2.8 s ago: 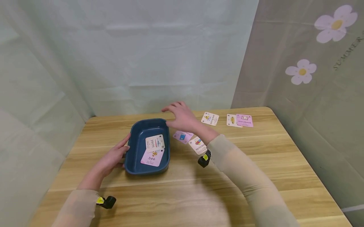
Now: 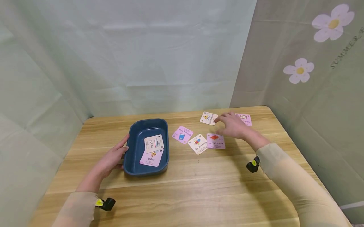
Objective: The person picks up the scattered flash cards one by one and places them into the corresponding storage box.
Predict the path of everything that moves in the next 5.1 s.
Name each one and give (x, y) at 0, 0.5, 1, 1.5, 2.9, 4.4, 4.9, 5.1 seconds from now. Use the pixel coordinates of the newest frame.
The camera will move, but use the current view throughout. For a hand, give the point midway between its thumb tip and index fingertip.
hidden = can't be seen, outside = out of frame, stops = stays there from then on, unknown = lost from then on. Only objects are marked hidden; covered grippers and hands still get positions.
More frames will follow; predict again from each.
right hand: (209, 127) (213, 135) (214, 141) (215, 142) (216, 139) (218, 136) (220, 136) (221, 135)

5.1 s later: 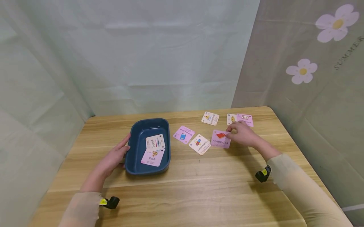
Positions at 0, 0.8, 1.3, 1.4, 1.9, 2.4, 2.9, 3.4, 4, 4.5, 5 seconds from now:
pink notebook flash card: (221, 139) (221, 133) (220, 130) (219, 129) (215, 128) (208, 126) (198, 124) (190, 123) (181, 122) (173, 122) (162, 124)
right hand: (222, 135) (222, 129) (221, 127) (221, 127) (217, 125) (209, 124) (199, 122) (191, 120) (182, 119) (173, 118) (163, 120)

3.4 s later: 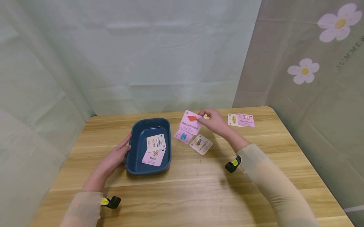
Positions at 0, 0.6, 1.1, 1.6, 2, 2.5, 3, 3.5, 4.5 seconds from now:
pink notebook flash card: (191, 122) (181, 122) (173, 122) (163, 124) (157, 126) (153, 133) (152, 143) (152, 151) (153, 153)
right hand: (192, 120) (183, 119) (174, 118) (163, 120) (158, 122) (153, 128) (149, 137) (147, 144) (149, 135)

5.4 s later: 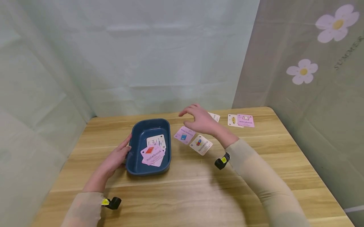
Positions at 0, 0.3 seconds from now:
right hand: (176, 119) (186, 119)

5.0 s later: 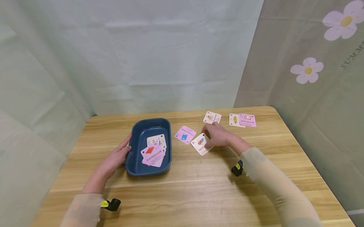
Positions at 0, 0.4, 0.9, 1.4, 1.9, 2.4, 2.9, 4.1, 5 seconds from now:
white spaceship flash card: (202, 144) (203, 144) (205, 143) (207, 144) (207, 142) (208, 141) (208, 140) (206, 132) (196, 122)
right hand: (197, 141) (198, 140) (201, 139) (204, 138) (205, 137) (206, 136) (207, 134) (206, 127) (197, 118)

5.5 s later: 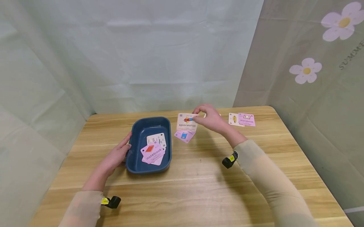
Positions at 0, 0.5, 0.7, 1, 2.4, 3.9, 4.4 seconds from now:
white spaceship flash card: (187, 122) (177, 122) (171, 120) (164, 121) (153, 134) (155, 141) (156, 141)
right hand: (188, 118) (176, 116) (171, 115) (164, 115) (151, 127) (149, 130) (149, 127)

